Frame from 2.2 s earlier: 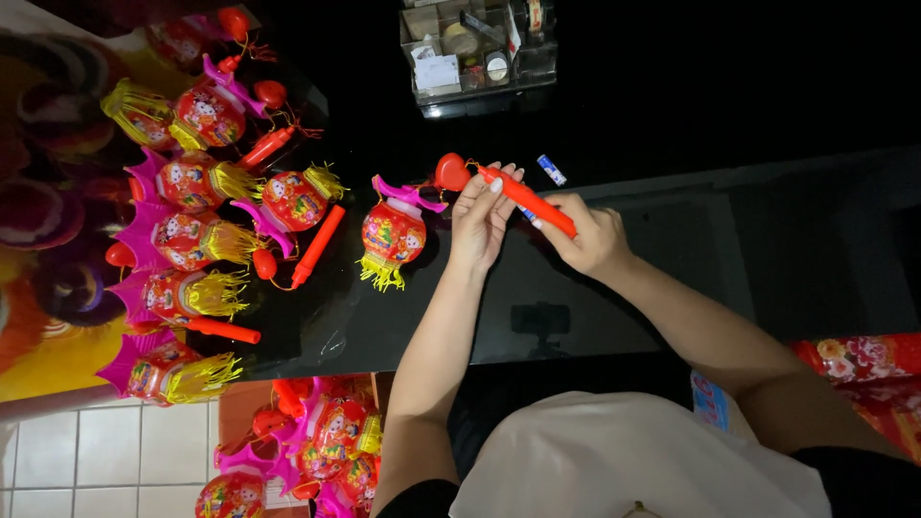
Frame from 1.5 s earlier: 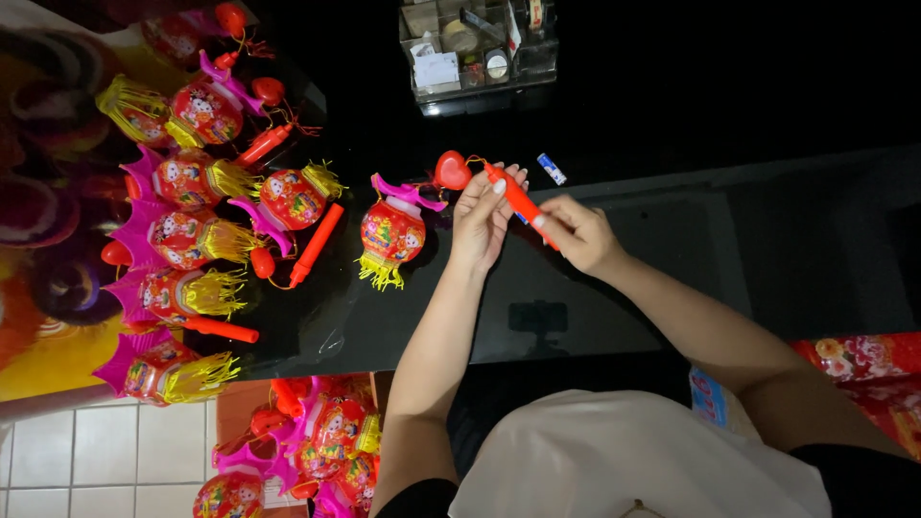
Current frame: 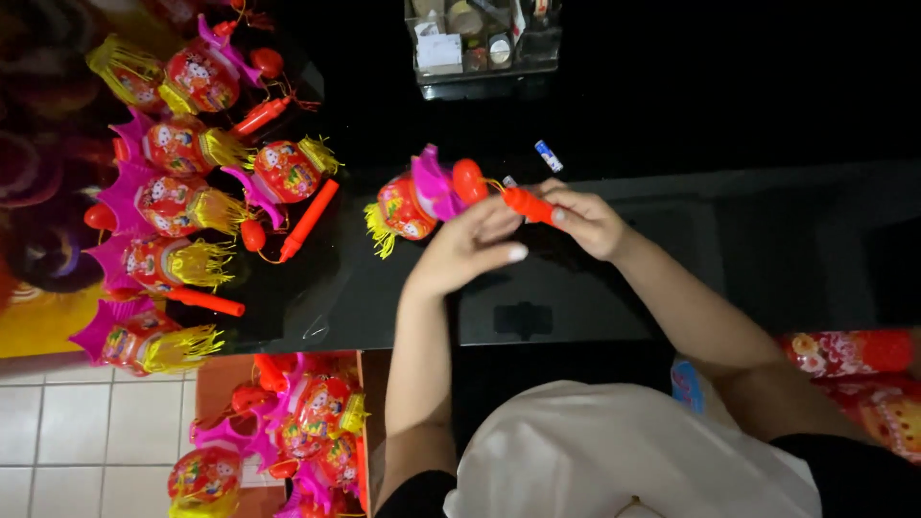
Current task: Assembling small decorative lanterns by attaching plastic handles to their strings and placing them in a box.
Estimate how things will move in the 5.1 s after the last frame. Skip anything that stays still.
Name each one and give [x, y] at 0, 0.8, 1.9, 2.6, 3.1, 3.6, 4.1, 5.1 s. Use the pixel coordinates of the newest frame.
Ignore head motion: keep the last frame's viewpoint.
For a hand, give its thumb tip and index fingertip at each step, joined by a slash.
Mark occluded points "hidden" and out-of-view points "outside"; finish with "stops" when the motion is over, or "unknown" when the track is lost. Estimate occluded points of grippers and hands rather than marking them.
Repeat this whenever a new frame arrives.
red lantern with pink top and yellow tassel: [409, 206] [515, 274] [522, 272] [287, 410] [285, 468] [289, 477] stops
red plastic lantern handle: [535, 207] [590, 198] [556, 235] [314, 367] [324, 440] [311, 438] stops
red lantern with pink top and yellow tassel: [286, 171] [286, 171] [286, 171] [286, 171] [286, 171] [286, 171] [318, 188] [523, 281]
red plastic lantern handle: [311, 217] [311, 217] [311, 217] [311, 217] [311, 217] [311, 217] [360, 192] [560, 254]
left hand: [522, 256]/[519, 198] [477, 268]/[505, 256] [518, 319]/[524, 279] [244, 455]/[239, 439] [270, 440]/[202, 480] [291, 229]/[273, 246] [301, 196]/[306, 207] [445, 325]/[434, 190]
right hand: [553, 211]/[533, 219] [598, 204]/[574, 207] [565, 286]/[547, 250] [326, 410]/[302, 388] [355, 482]/[330, 459] [466, 339]/[447, 320] [520, 293]/[516, 243] [533, 274]/[516, 230]

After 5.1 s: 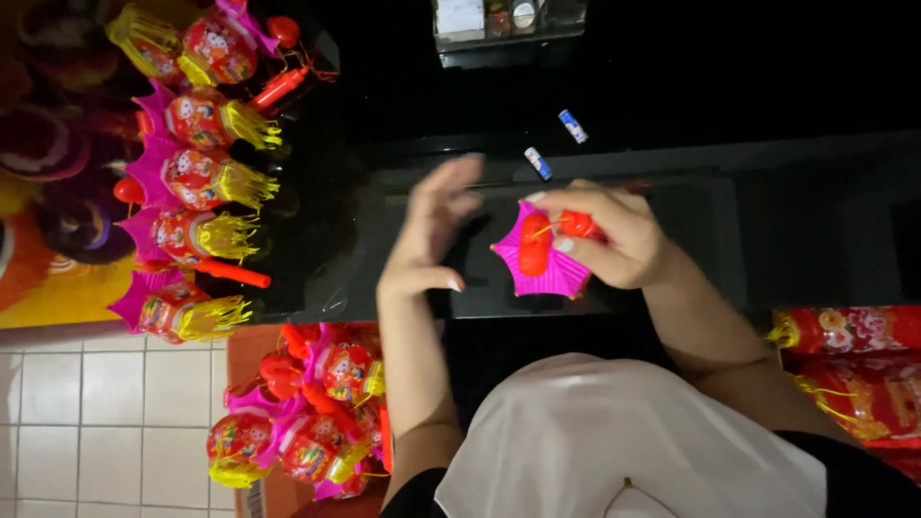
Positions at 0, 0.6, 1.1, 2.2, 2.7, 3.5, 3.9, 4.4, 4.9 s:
red lantern with pink top and yellow tassel: [544, 253] [468, 206] [469, 192] [477, 185] [474, 182] stops
red plastic lantern handle: [581, 226] [595, 168] [585, 155] [576, 165] [574, 164] [576, 168] [576, 163] [577, 162] [571, 167]
left hand: [466, 296]/[454, 161] [437, 180]/[475, 177] [442, 180]/[474, 166] [453, 191]/[476, 166] [451, 194]/[473, 165] [453, 194]/[473, 162] [457, 193]/[474, 158] [460, 193]/[470, 152] [455, 192]/[465, 154]
right hand: [555, 246]/[538, 201] [589, 139]/[576, 127] [591, 134]/[564, 154] [580, 151]/[565, 173] [578, 153]/[566, 173] [573, 153]/[566, 174] [579, 150]/[565, 171] [581, 147]/[565, 171] [572, 162]/[554, 153]

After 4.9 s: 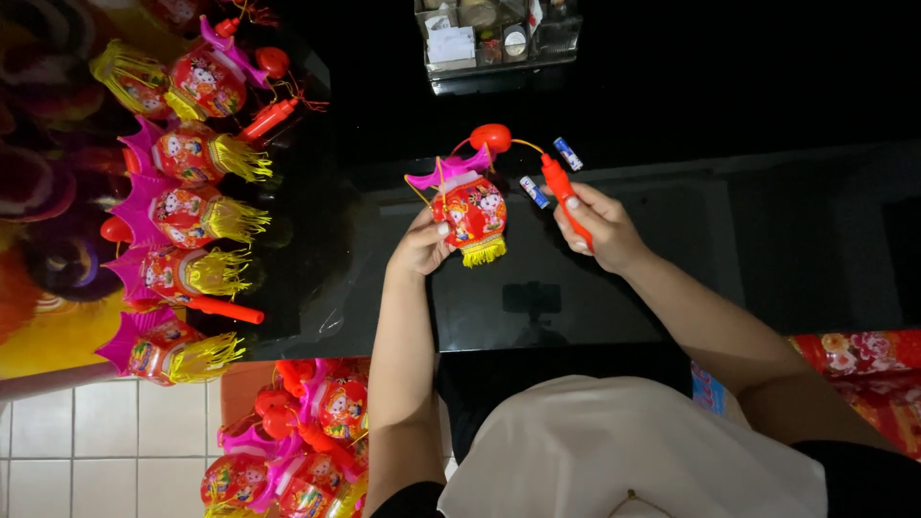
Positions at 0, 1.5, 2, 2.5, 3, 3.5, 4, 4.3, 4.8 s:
red lantern with pink top and yellow tassel: [469, 211] [481, 215] [486, 223] [485, 221] [488, 223] [490, 225] [493, 227] [511, 244] [531, 277]
red plastic lantern handle: [567, 203] [572, 193] [571, 206] [570, 207] [564, 210] [560, 212] [561, 224] [551, 225] [571, 246]
left hand: [450, 227]/[459, 187] [464, 233]/[465, 178] [474, 240]/[481, 187] [474, 239]/[482, 191] [478, 240]/[484, 190] [486, 247]/[491, 200] [518, 272]/[505, 216] [525, 277]/[494, 215] [524, 296]/[543, 298]
right hand: [568, 199]/[549, 189] [571, 186]/[556, 198] [570, 185]/[556, 202] [567, 187]/[556, 202] [562, 194]/[549, 194] [560, 197]/[547, 198] [540, 227]/[542, 210] [549, 247]/[540, 219] [599, 275]/[561, 264]

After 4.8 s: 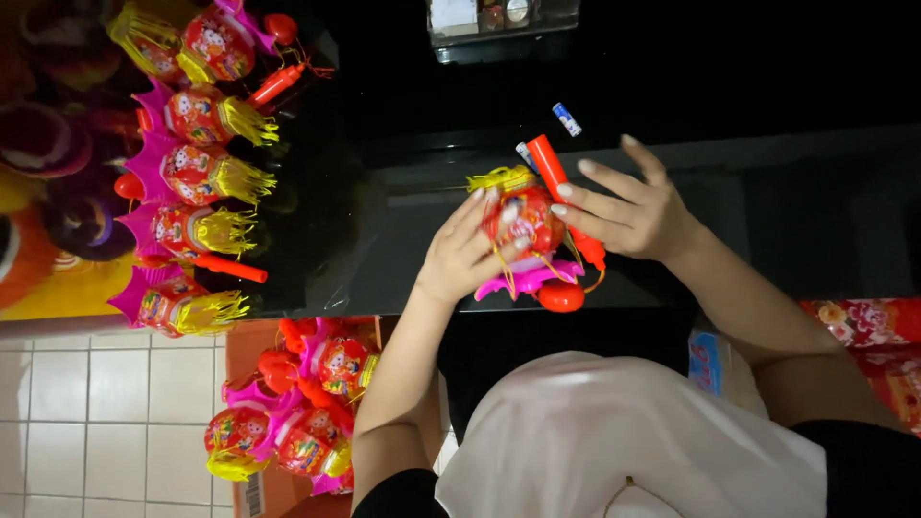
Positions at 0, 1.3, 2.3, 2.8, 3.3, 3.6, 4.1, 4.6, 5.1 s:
red lantern with pink top and yellow tassel: [524, 226] [536, 215] [495, 191] [501, 191] [437, 169] [399, 173] [381, 130] stops
red plastic lantern handle: [563, 194] [583, 206] [601, 183] [578, 172] [575, 152] [550, 177] [562, 171] [547, 173] [537, 159]
left hand: [518, 248]/[535, 247] [504, 241]/[516, 202] [453, 181]/[508, 178] [498, 244]/[513, 241] [487, 204]/[439, 164] [418, 198]/[361, 173] [542, 150]/[549, 130] [519, 157]/[520, 128] [506, 153]/[499, 127]
right hand: [590, 222]/[552, 212] [575, 204]/[562, 177] [611, 152]/[580, 153] [589, 236]/[560, 208] [568, 149]/[571, 110] [543, 155]/[529, 167] [558, 151]/[542, 155] [550, 156]/[541, 183] [561, 160]/[551, 153]

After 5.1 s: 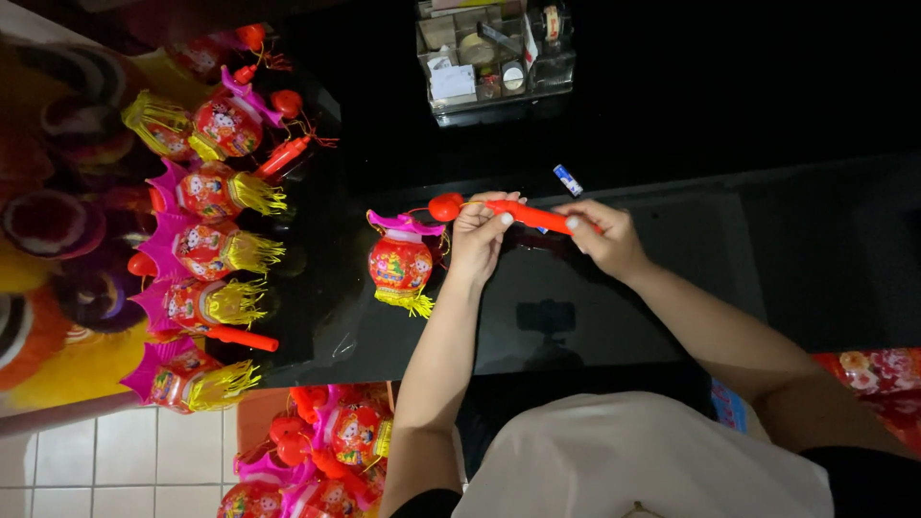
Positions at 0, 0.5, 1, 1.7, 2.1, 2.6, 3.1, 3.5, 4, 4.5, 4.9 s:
red plastic lantern handle: [544, 220] [549, 217] [548, 215] [551, 210] [558, 193] [480, 195] [490, 201] [502, 206] [503, 209] [534, 234] [539, 243]
blue and white battery: [567, 180] [567, 180] [567, 180] [567, 180] [567, 180] [567, 180] hidden hidden hidden [596, 201] [586, 219]
blue and white battery: [540, 229] [540, 229] [540, 229] [540, 229] [540, 229] [540, 229] [541, 211] [541, 200] [546, 204] [577, 170] [557, 188]
left hand: [514, 216]/[505, 191] [509, 214]/[501, 192] [510, 212]/[500, 190] [508, 206]/[497, 185] [471, 190]/[487, 187] [470, 193]/[460, 197] [485, 193]/[469, 199] [499, 198]/[481, 201] [501, 200]/[483, 203] [543, 236]/[514, 227] [549, 247]/[518, 232]
right hand: [568, 222]/[558, 214] [567, 225]/[565, 209] [571, 218]/[563, 228] [560, 219]/[563, 203] [574, 210]/[572, 212] [527, 231]/[539, 180] [528, 206]/[533, 194] [530, 204]/[544, 191] [541, 210]/[553, 200] [591, 156]/[582, 147] [567, 175]/[563, 166]

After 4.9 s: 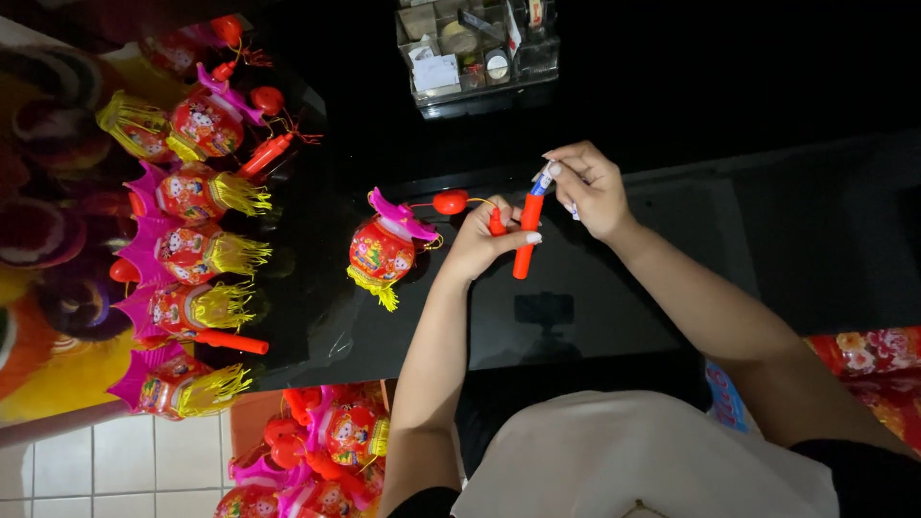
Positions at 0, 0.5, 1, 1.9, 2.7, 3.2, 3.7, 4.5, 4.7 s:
red plastic lantern handle: [527, 236] [524, 229] [522, 225] [523, 233] [527, 240] [508, 207] [506, 185] [511, 180] [516, 177]
blue and white battery: [574, 210] [578, 216] [581, 172] [553, 167] [546, 180] [494, 167] [471, 160] hidden hidden
left hand: [538, 240]/[506, 226] [532, 233]/[500, 223] [530, 227]/[496, 220] [533, 236]/[498, 227] [544, 250]/[508, 234] [517, 206]/[482, 216] [460, 174]/[455, 182] [460, 153]/[466, 149] [474, 155]/[470, 146]
right hand: [554, 166]/[549, 157] [545, 166]/[533, 166] [575, 151]/[569, 135] [545, 174]/[555, 140] [539, 187]/[550, 157] [522, 206]/[516, 177] [525, 200]/[511, 183] [524, 195]/[520, 173] [527, 190]/[523, 170]

